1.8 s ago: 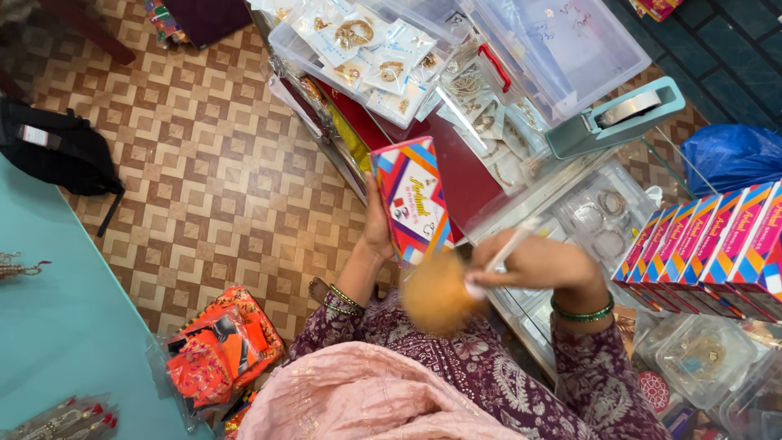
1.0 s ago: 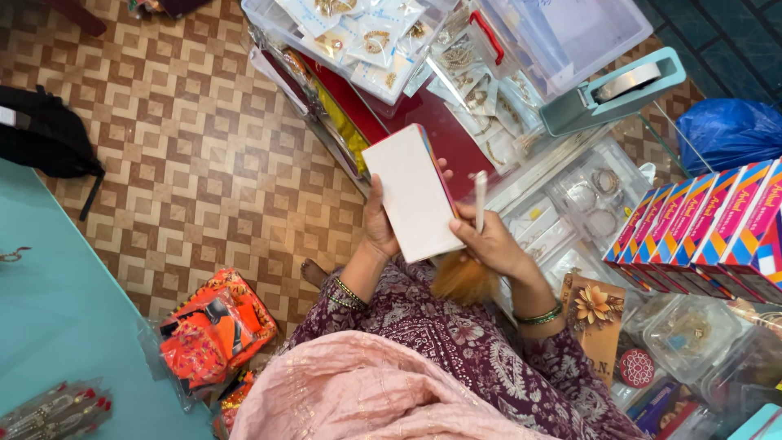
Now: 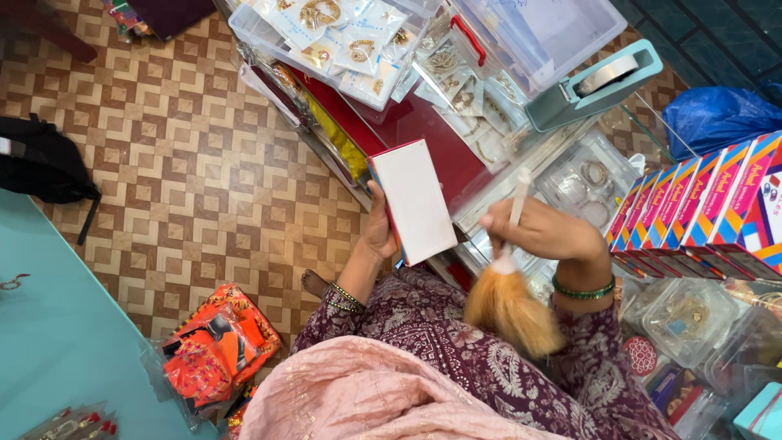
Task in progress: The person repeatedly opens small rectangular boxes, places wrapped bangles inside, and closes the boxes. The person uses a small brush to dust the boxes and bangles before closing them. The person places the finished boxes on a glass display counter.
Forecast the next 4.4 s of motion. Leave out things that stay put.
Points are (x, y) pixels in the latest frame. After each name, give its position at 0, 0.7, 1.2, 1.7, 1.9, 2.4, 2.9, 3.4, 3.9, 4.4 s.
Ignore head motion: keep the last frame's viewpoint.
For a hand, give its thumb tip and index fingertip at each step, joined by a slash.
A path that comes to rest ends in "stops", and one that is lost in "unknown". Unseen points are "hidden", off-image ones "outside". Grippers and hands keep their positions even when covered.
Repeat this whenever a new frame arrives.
orange dusting brush with white handle: (508, 284) (490, 240) (495, 242) (562, 218) (557, 224) (448, 174) (461, 268) (491, 223) (509, 212) (501, 209)
colourful bangle box lid: (389, 205) (405, 187) (406, 195) (477, 136) (489, 153) stops
white cardboard box tray: (414, 202) hidden hidden (384, 201) (383, 200) (410, 206) (406, 200) (408, 202) (431, 215) (424, 210)
wrapped green bangles: hidden hidden hidden (371, 182) (369, 178) (402, 181) (400, 174) (402, 177) (430, 188) (431, 184)
wrapped green bangles: hidden hidden hidden (398, 222) (397, 222) (419, 226) (413, 225) (416, 227) (435, 243) (429, 239)
left hand: (371, 183)/(426, 172) (368, 185)/(400, 168) (369, 198)/(414, 174) (347, 192)/(385, 172) (342, 189)/(385, 169) (375, 182)/(417, 173) (372, 180)/(415, 171) (375, 184)/(419, 176) (403, 191)/(444, 188) (394, 186)/(435, 175)
right hand: (492, 222)/(495, 244) (413, 239)/(426, 185) (415, 239)/(424, 182) (472, 192)/(501, 145) (475, 189)/(506, 153) (484, 201)/(487, 211) (474, 234)/(471, 248) (485, 203)/(470, 206) (423, 216)/(444, 167) (421, 210)/(445, 158)

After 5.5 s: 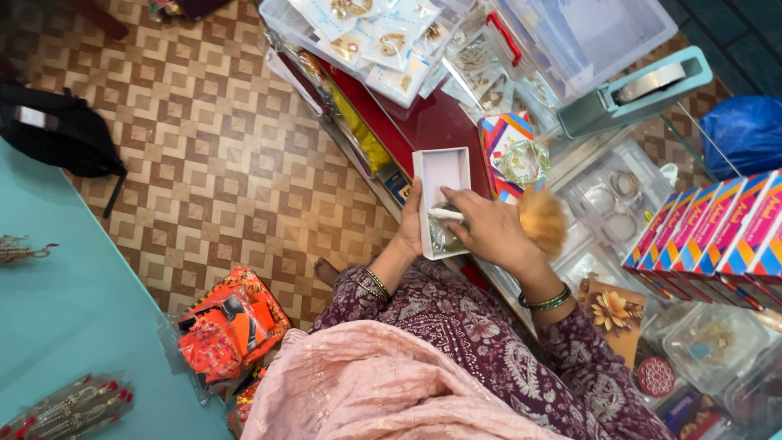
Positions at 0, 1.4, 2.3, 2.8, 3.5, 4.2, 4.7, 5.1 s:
orange dusting brush with white handle: (523, 220) (568, 211) (478, 207) (567, 226) (531, 223) (530, 241) (545, 227) (584, 224)
white cardboard box tray: (444, 203) (434, 207) (410, 160) (417, 188) (444, 214) (437, 206) (443, 212) (429, 193)
wrapped green bangles: (446, 232) (479, 186) (454, 124) (466, 155) (449, 207) (441, 216) (440, 186) (422, 167)
left hand: (413, 177)/(458, 178) (408, 184)/(450, 168) (384, 162)/(425, 141) (383, 175)/(433, 152) (413, 182)/(457, 180) (410, 180)/(460, 177) (410, 179)/(458, 175) (394, 170)/(444, 163)
right hand: (448, 225)/(446, 190) (504, 176)/(509, 171) (503, 219)/(497, 214) (490, 176)/(508, 145) (459, 203)/(468, 177) (445, 245)/(456, 201) (469, 195)/(496, 157) (500, 172)/(529, 147)

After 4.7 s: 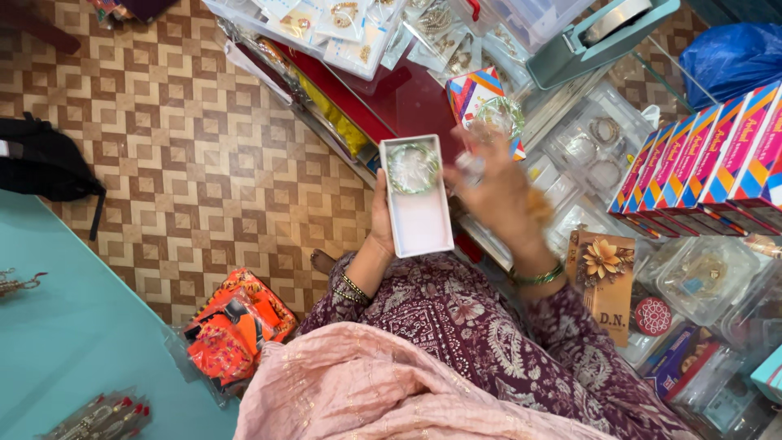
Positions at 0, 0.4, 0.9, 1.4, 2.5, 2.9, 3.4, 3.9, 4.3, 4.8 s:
orange dusting brush with white handle: (519, 197) (561, 187) (495, 228) (495, 227) (491, 231) (476, 230) (358, 231) (326, 244) (344, 242) (399, 222)
colourful bangle box lid: (485, 114) (485, 114) (485, 114) (485, 114) (384, 178) (365, 184) (78, 369) outside outside hidden
white cardboard box tray: (417, 196) (399, 178) (396, 176) (400, 182) (367, 195) hidden hidden hidden hidden hidden
wrapped green bangles: (499, 119) (492, 124) (409, 199) (410, 204) hidden hidden hidden hidden hidden hidden
wrapped green bangles: (413, 167) (392, 150) (390, 149) (397, 155) hidden hidden hidden hidden hidden hidden
left hand: (377, 166)/(427, 154) (358, 160)/(411, 144) (359, 163)/(410, 143) (363, 165)/(414, 146) (342, 167)/(391, 146) (365, 178)/(382, 161) (115, 363)/(92, 369) outside outside outside
right hand: (438, 174)/(461, 131) (470, 145)/(496, 115) (401, 231)/(416, 197) (405, 231)/(402, 203) (392, 242)/(404, 174) (378, 246)/(382, 178) (311, 271)/(280, 233) (291, 290)/(265, 269) (306, 284)/(286, 265) (340, 242)/(326, 213)

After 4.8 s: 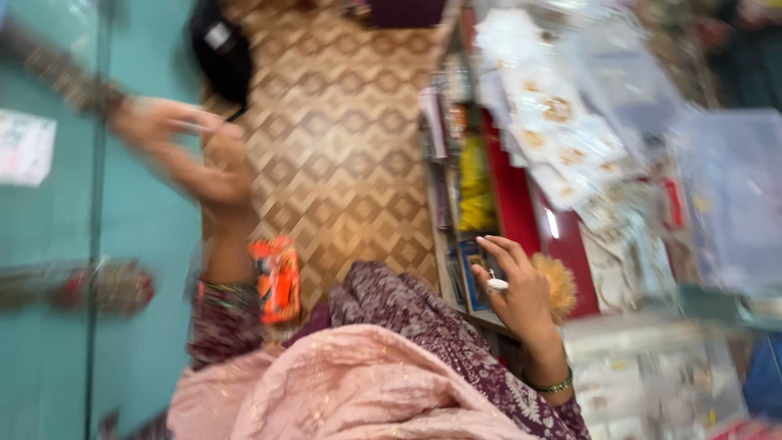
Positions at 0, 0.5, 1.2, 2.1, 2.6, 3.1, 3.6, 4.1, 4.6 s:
orange dusting brush with white handle: (540, 287) outside outside (567, 342) (598, 312) (576, 339) (678, 254) (602, 292) (579, 332)
colourful bangle box lid: outside outside outside (511, 246) (512, 233) (499, 243) (495, 274) (498, 261) (526, 257)
white cardboard box tray: hidden hidden hidden hidden hidden hidden (530, 282) (535, 269) (513, 256)
left hand: (193, 112)/(173, 90) (577, 275)/(599, 255) (614, 345)/(641, 328) (493, 222)/(541, 240) (496, 211)/(549, 235) (493, 226)/(540, 236) (530, 257)/(525, 255) (533, 248)/(527, 240) (498, 218)/(517, 219)
right hand: (476, 267)/(482, 238) outside outside (636, 356)/(597, 345) (668, 339)/(627, 321) (664, 371)/(610, 348) (693, 355)/(666, 342) (645, 336)/(617, 327) (560, 307)/(548, 281)

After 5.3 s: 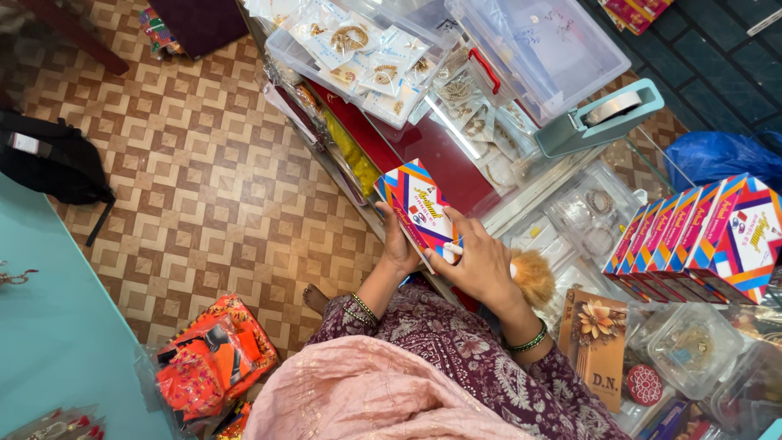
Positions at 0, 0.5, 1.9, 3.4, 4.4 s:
orange dusting brush with white handle: (516, 271) (530, 262) (506, 239) (556, 247) (539, 269)
colourful bangle box lid: (419, 211) (421, 204) (497, 170) stops
white cardboard box tray: (396, 224) (397, 235) (427, 235) (404, 217) (412, 226)
wrapped purple bangles: hidden hidden (426, 206) (497, 172) (496, 170)
wrapped purple bangles: hidden hidden (432, 261) (411, 240) (463, 246)
left hand: (376, 204)/(420, 185) (371, 208)/(420, 184) (399, 204)/(440, 200) (369, 192)/(407, 186) (382, 193)/(429, 199)
right hand: (429, 254)/(447, 206) (432, 246)/(454, 195) (418, 230)/(436, 195) (490, 202)/(494, 181) (469, 246)/(476, 230)

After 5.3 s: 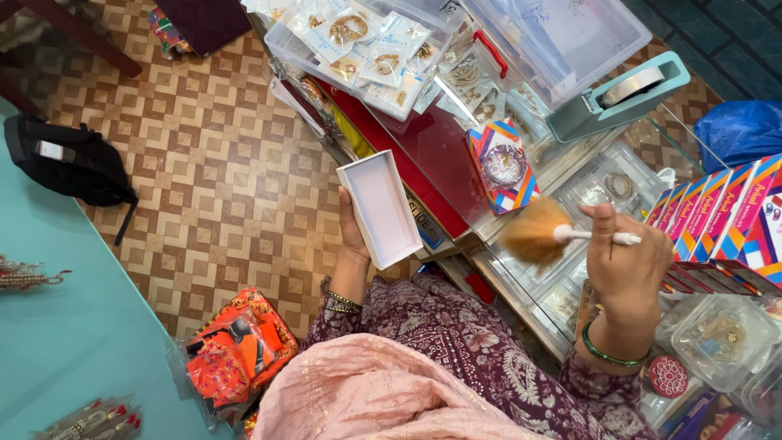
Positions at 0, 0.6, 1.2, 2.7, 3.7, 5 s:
orange dusting brush with white handle: (556, 233) (441, 180) (507, 245) (530, 228) (602, 304) (517, 251)
white cardboard box tray: (380, 209) (396, 203) (378, 164) (442, 220) (434, 208) (415, 199)
wrapped purple bangles: (503, 165) (503, 165) (503, 165) (445, 192) (429, 181) (409, 174)
wrapped purple bangles: hidden hidden (549, 219) hidden (535, 228) (428, 222)
left hand: (342, 188)/(385, 172) (361, 187)/(407, 170) (386, 181)/(380, 149) (411, 184)/(448, 178) (406, 184)/(442, 179) (387, 185)/(423, 172)
right hand: (597, 205)/(585, 206) (496, 234)/(480, 226) (499, 238)/(487, 243) (442, 221)/(443, 184) (513, 243)/(535, 210) (431, 249)/(432, 198)

